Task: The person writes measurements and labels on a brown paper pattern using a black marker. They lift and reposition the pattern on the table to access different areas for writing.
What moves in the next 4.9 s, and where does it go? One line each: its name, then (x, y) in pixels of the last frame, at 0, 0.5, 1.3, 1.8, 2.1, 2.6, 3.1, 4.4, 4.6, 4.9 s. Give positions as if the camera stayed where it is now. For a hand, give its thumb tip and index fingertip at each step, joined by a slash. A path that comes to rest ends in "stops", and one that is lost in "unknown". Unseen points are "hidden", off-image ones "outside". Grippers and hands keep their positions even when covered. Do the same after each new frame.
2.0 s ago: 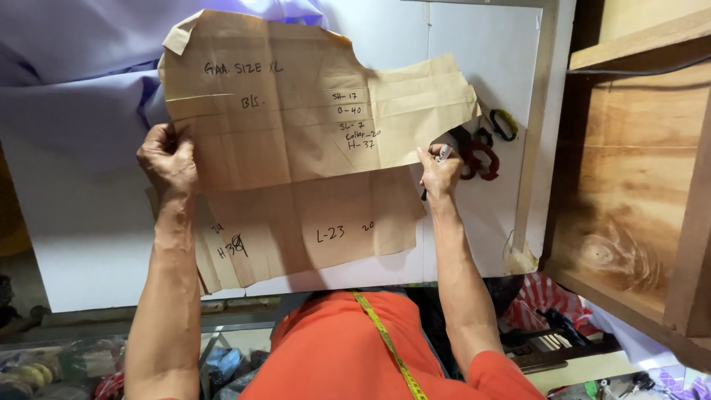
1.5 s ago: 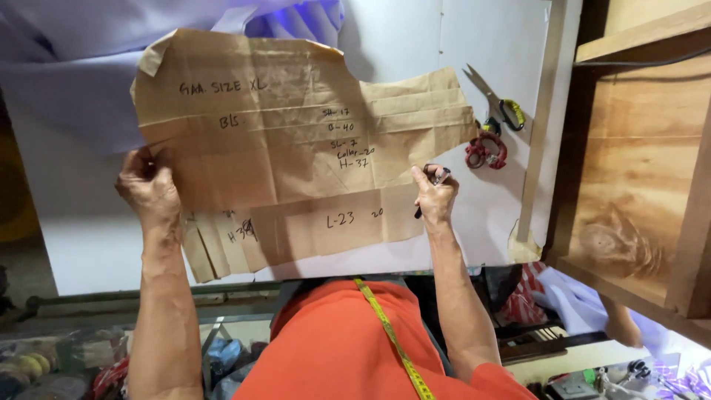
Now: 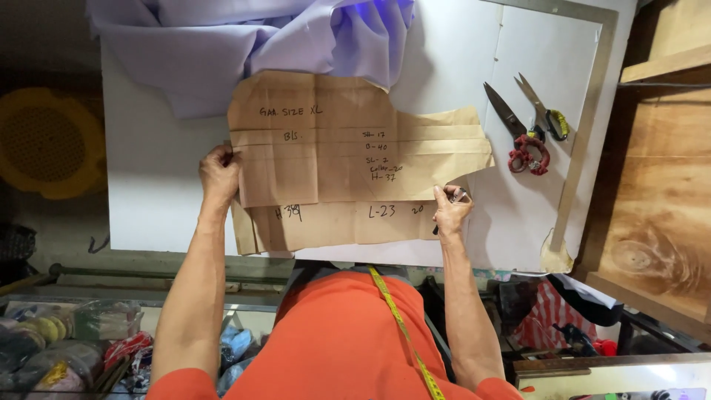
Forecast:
brown paper pattern labeled SIZE XL: (344, 142) (347, 138) (336, 121) stops
black marker with white barrel: (451, 206) (452, 206) (445, 177) (454, 176) (449, 214) (403, 233) (405, 235) (428, 165) (425, 165) (418, 170)
black marker cap: (437, 230) (436, 230) hidden hidden (427, 223) (374, 247) hidden hidden hidden hidden
left hand: (239, 157)/(237, 150) (238, 148)/(241, 135) (230, 128)/(226, 127) (223, 126)/(218, 119) (302, 184)/(302, 183) (376, 254)/(373, 248) (380, 266)/(374, 283) (368, 188)/(377, 175) (369, 184)/(376, 176) (369, 180)/(377, 171)
right hand: (436, 187)/(441, 190) (438, 188)/(443, 191) (428, 168)/(434, 169) (439, 166)/(444, 173) (459, 187)/(436, 192) (379, 217)/(377, 236) (380, 224)/(380, 242) (418, 155)/(415, 153) (411, 156)/(411, 154) (401, 163)/(407, 160)

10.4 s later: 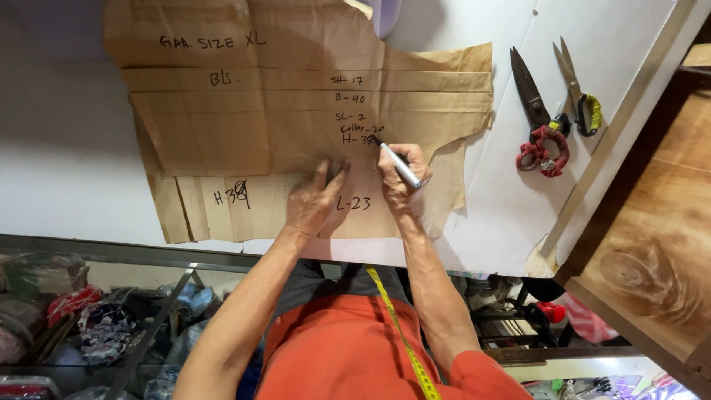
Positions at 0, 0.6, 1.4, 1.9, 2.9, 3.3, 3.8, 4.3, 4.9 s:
black marker with white barrel: (398, 162) (395, 164) (388, 169) (410, 168) (419, 135) (400, 125) (391, 127) stops
left hand: (327, 182)/(347, 165) (329, 183)/(348, 165) (331, 181)/(348, 164) (330, 180)/(345, 167) (343, 158)/(348, 141) (349, 144)/(348, 115) (348, 146)/(349, 118) (349, 146)/(349, 117) (352, 147)/(353, 112)
right hand: (376, 152)/(383, 152) (369, 153)/(377, 150) (366, 157)/(373, 155) (392, 155)/(398, 153) (405, 122)/(412, 114) (381, 110)/(388, 108) (369, 112)/(380, 110) stops

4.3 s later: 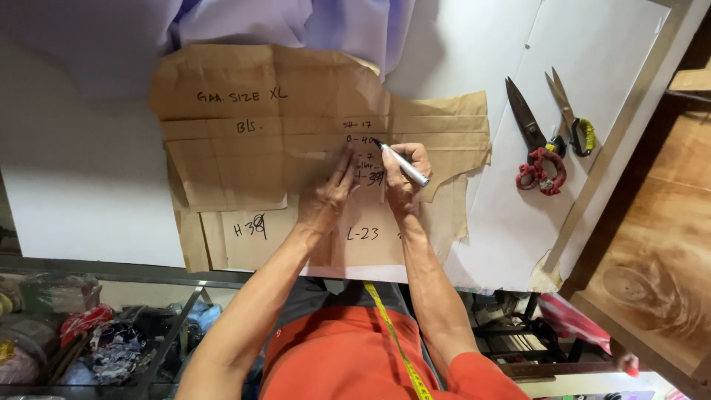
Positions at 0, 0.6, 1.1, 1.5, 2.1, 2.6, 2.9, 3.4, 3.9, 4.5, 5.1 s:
black marker with white barrel: (402, 162) (400, 164) (409, 159) (425, 156) (398, 165) (396, 163) (393, 163) (400, 164) (395, 165) (435, 216) (383, 284)
left hand: (360, 183)/(360, 159) (362, 181)/(363, 151) (364, 182)/(360, 155) (362, 185)/(357, 158) (361, 183)/(356, 157) (361, 183)/(356, 158) (363, 182)/(355, 157) (362, 182)/(356, 158) (361, 184)/(355, 159) (315, 198)/(319, 193) (300, 241)/(305, 243)
right hand: (384, 149)/(391, 151) (382, 152)/(390, 152) (391, 146)/(398, 145) (413, 140)/(418, 137) (381, 152)/(387, 151) (378, 153)/(386, 149) (372, 153)/(380, 150) (382, 152)/(390, 152) (377, 154)/(383, 155) (417, 205)/(422, 201) (371, 278)/(369, 273)

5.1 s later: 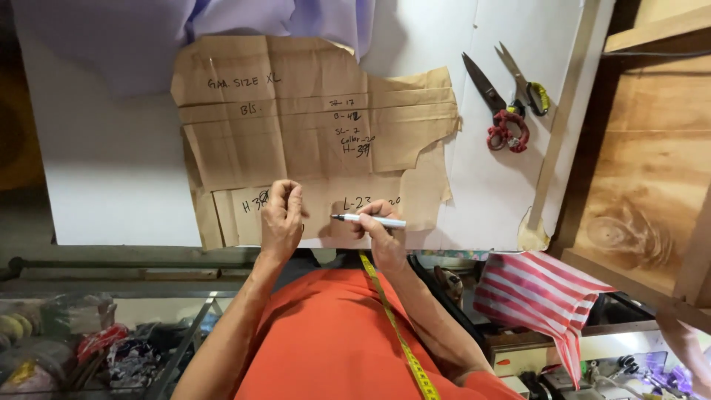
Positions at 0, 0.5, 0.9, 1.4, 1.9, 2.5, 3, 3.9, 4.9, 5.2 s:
brown paper pattern labeled SIZE XL: (308, 113) (308, 113) (308, 113) (308, 113) (308, 113) (308, 113) (311, 113) (308, 205) (296, 200) (293, 196)
black marker with white barrel: (371, 220) (352, 240) (337, 246) (329, 255) (318, 271) (346, 241) (418, 162) (412, 251) (351, 153) (351, 148)
black marker cap: hidden (303, 227) (297, 237) (298, 246) (286, 276) hidden hidden (407, 281) hidden hidden
left hand: (297, 189)/(302, 192) (277, 176)/(309, 193) (274, 189)/(305, 204) (271, 199)/(304, 215) (266, 229)/(304, 236) (299, 215)/(299, 212) (222, 159)/(194, 151) (206, 248)/(207, 251) (187, 205)/(172, 192) (189, 163)/(172, 146)
right hand: (360, 214)/(358, 214) (335, 235)/(337, 229) (317, 243)/(320, 236) (308, 252)/(310, 245) (299, 268)/(300, 272) (322, 231)/(322, 243) (398, 158)/(421, 163) (391, 241)/(400, 249) (343, 157)/(347, 157) (346, 151)/(348, 156)

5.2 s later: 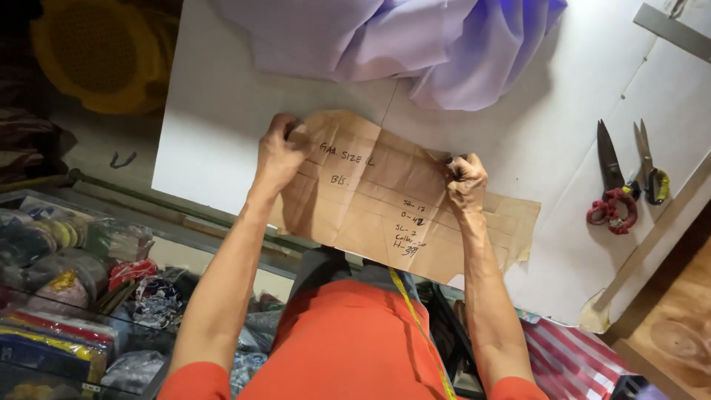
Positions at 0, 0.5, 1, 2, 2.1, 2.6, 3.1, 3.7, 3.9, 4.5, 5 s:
brown paper pattern labeled SIZE XL: (389, 202) (392, 198) (396, 208) (406, 194) (405, 194) (401, 189) (398, 193) (392, 194) (393, 192) (402, 191) (405, 193)
black marker with white barrel: (453, 169) (463, 168) (457, 173) (466, 158) (464, 157) (466, 155) (465, 156) (465, 157) (466, 156) (479, 150) (479, 155)
left hand: (312, 144)/(299, 123) (318, 136)/(314, 123) (309, 164)/(309, 151) (301, 130)/(297, 134) (302, 130)/(297, 133) (298, 131)/(295, 133) (298, 127)/(293, 132) (349, 174)/(341, 142) (346, 166)/(331, 137) (348, 166)/(334, 130) (330, 151)/(311, 122)
right hand: (446, 170)/(447, 176) (448, 165)/(448, 171) (448, 174)/(453, 183) (455, 156)/(456, 162) (455, 154)/(456, 165) (455, 156)/(458, 167) (454, 155)/(459, 165) (458, 158)/(462, 165) (463, 159)/(465, 165) (459, 159)/(468, 161) (459, 159)/(472, 163)

